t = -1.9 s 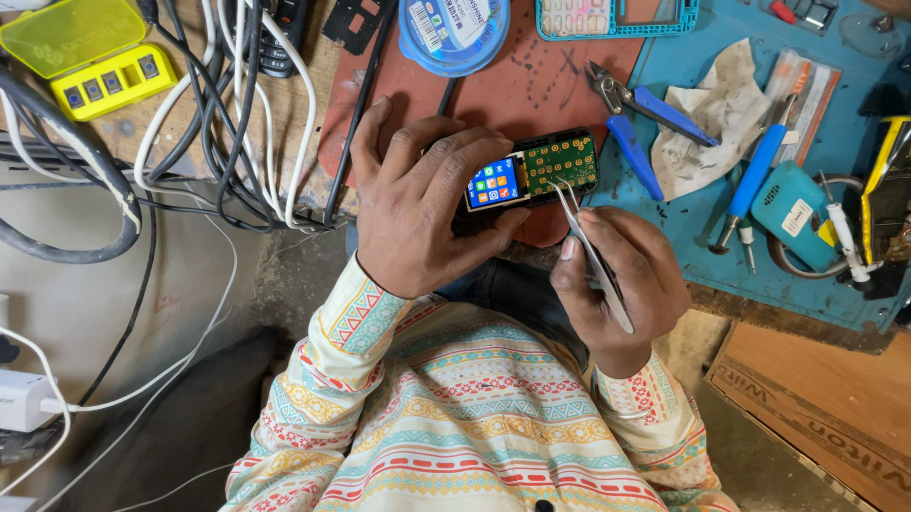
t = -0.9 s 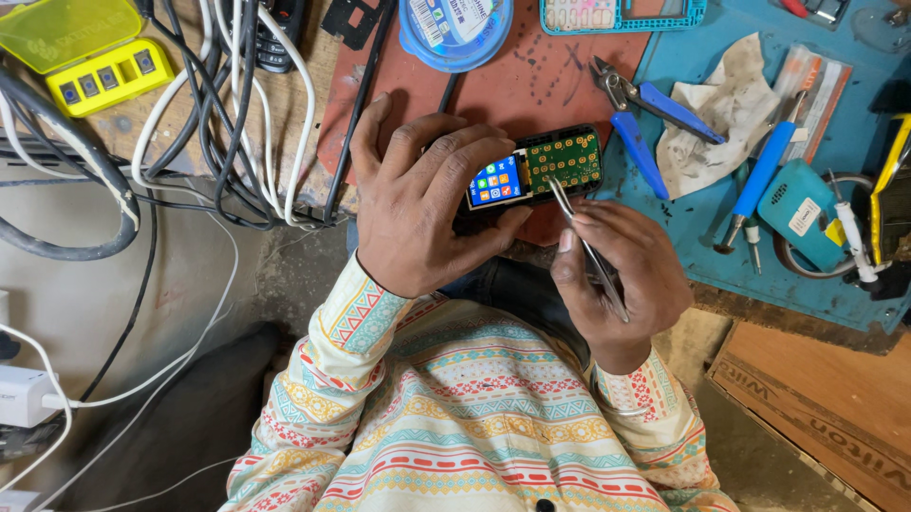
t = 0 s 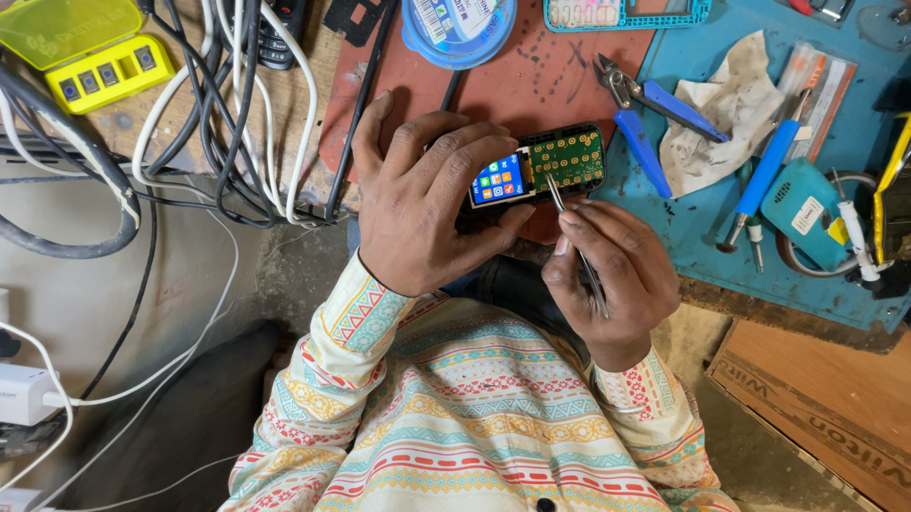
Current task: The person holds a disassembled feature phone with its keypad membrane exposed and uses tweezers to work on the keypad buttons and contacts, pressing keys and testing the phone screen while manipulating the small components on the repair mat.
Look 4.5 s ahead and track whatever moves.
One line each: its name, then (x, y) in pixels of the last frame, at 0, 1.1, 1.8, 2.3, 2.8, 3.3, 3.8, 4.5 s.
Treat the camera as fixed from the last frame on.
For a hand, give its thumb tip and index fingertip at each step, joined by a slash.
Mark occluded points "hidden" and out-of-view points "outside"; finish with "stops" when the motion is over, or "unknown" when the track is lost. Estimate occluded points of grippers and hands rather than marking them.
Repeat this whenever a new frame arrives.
curved metal tweezers: (578, 245) (580, 238) (598, 242) (581, 259) (590, 258) (590, 252) (588, 251) (581, 254)
left hand: (527, 203)/(509, 139) (524, 201)/(506, 135) (523, 203)/(503, 134) (536, 259)/(570, 214) (587, 299)/(585, 235) (606, 346)/(592, 219) (595, 337)/(581, 217) (597, 325)/(569, 252)
right hand: (563, 234)/(571, 212) (560, 226)/(576, 201) (582, 235)/(601, 209) (580, 248)/(589, 231) (568, 257)/(602, 237) (575, 227)/(599, 231) (573, 242)/(601, 233) (563, 248)/(599, 240)

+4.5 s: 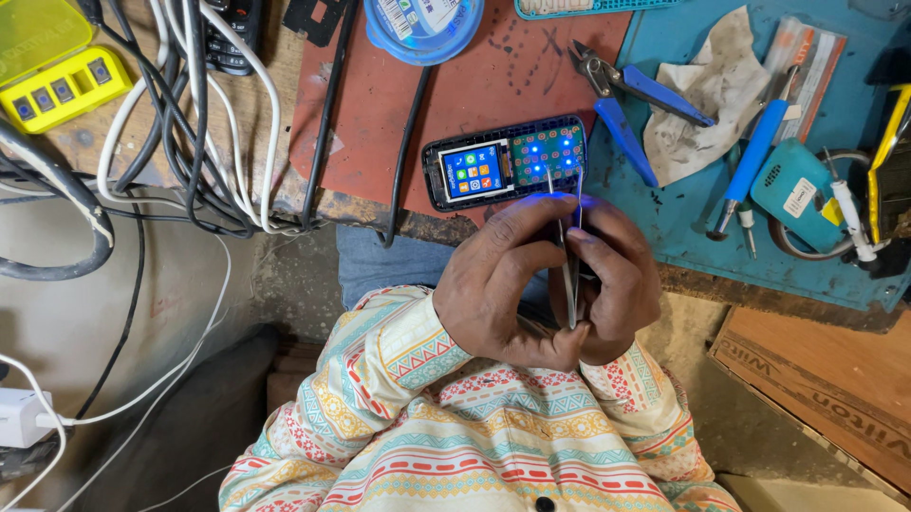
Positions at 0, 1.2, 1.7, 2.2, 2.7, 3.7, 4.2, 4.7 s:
right hand: (552, 242)/(588, 233) (541, 241)/(574, 226) (539, 245)/(571, 225) (547, 246)/(569, 217) stops

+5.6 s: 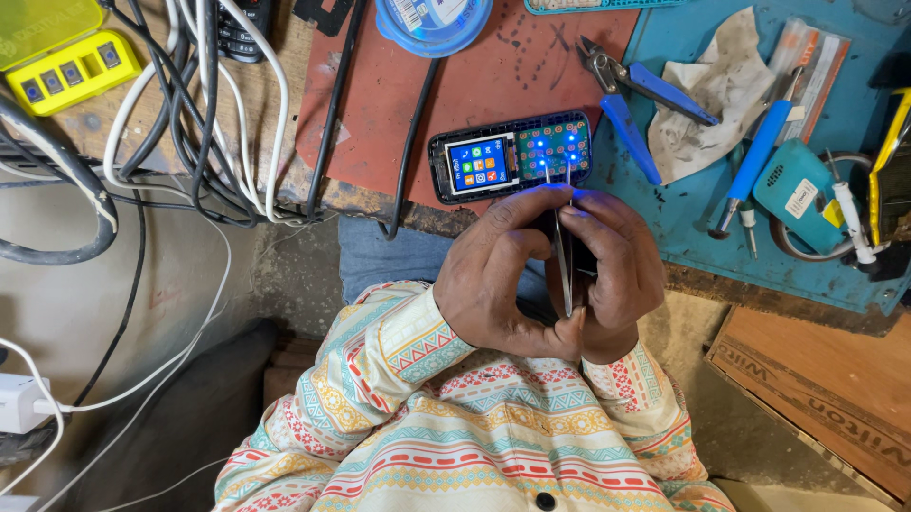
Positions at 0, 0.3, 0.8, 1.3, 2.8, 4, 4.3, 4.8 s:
curved metal tweezers: (564, 240) (563, 240) (563, 240) (563, 240) (564, 240) (582, 218) (569, 217) (567, 215)
left hand: (585, 304)/(542, 245) (586, 305)/(542, 245) (585, 304)/(541, 244) (586, 306)/(545, 243) (585, 309)/(542, 245) (457, 204)/(403, 166) (468, 199)/(415, 143) unknown
right hand: (554, 235)/(578, 212) (553, 236)/(579, 211) (554, 235)/(577, 211) (552, 235)/(579, 211) (553, 234)/(577, 211) (569, 213)/(589, 188) (554, 208)/(567, 184) (553, 207)/(564, 186)

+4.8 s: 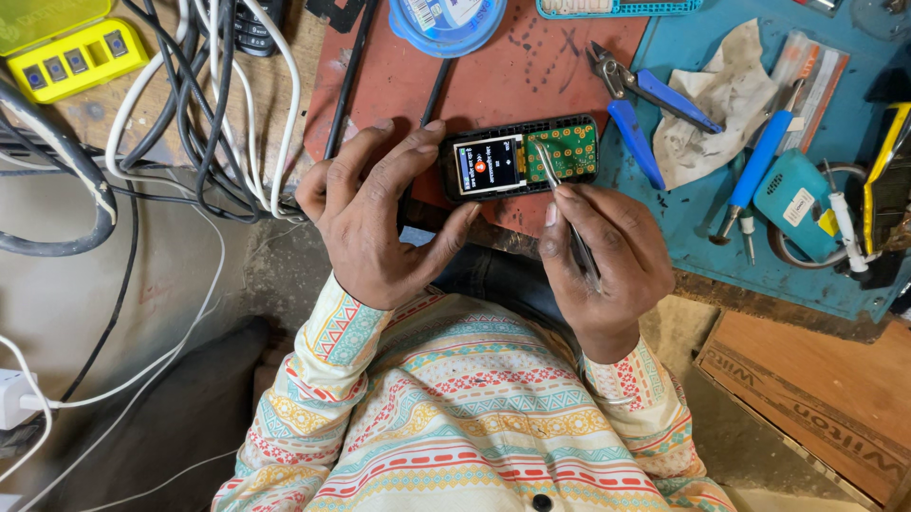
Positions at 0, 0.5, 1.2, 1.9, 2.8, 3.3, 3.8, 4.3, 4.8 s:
opened black feature phone with green keypad board: (519, 158) (521, 159) (521, 159) (523, 151) (535, 136) (535, 136) (533, 125) (536, 123) (545, 127)
curved metal tweezers: (569, 218) (578, 220) (606, 210) (613, 216) (590, 229) (629, 224) (566, 246) (560, 264) (557, 246)
right hand: (555, 209)/(567, 189) (566, 211)/(577, 192) (595, 204)/(616, 185) (600, 208)/(625, 192) (581, 224)/(605, 206) (636, 232)/(642, 204) (556, 243)/(576, 223) (546, 250)/(569, 248) (548, 238)/(563, 229)

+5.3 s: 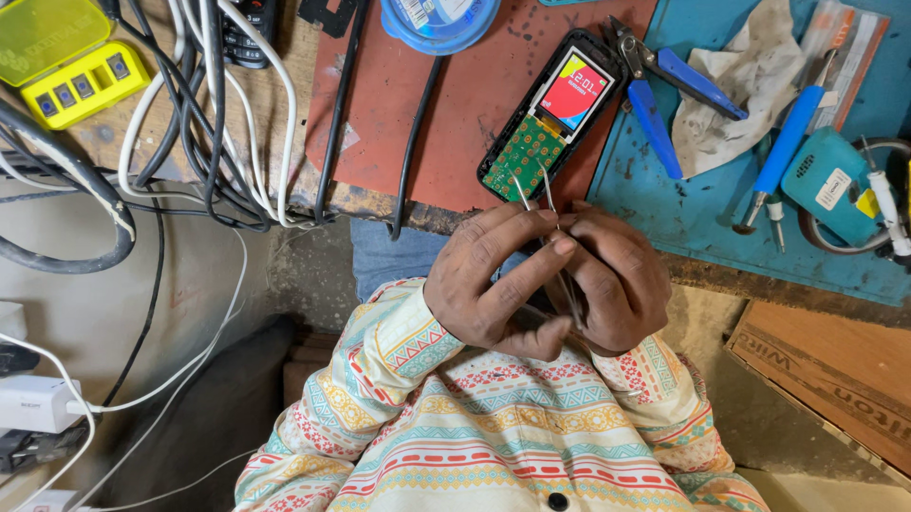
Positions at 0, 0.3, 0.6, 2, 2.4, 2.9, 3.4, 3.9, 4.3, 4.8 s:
curved metal tweezers: (558, 250) (549, 243) (532, 241) (536, 246) (610, 232) (582, 215) (588, 219) (588, 213) stops
left hand: (563, 296)/(560, 236) (586, 325)/(543, 226) (552, 317)/(530, 235) (564, 323)/(538, 237) (543, 225)/(478, 181) (555, 225)/(553, 202) (566, 239)/(545, 231) (564, 243)/(544, 240) (563, 243)/(546, 240) (554, 238)/(546, 234)
right hand: (547, 249)/(566, 235) (537, 240)/(556, 224) (533, 234)/(541, 227) (536, 235)/(549, 221) (591, 218)/(619, 206) (580, 203)/(585, 201) (576, 201)/(590, 197) stops

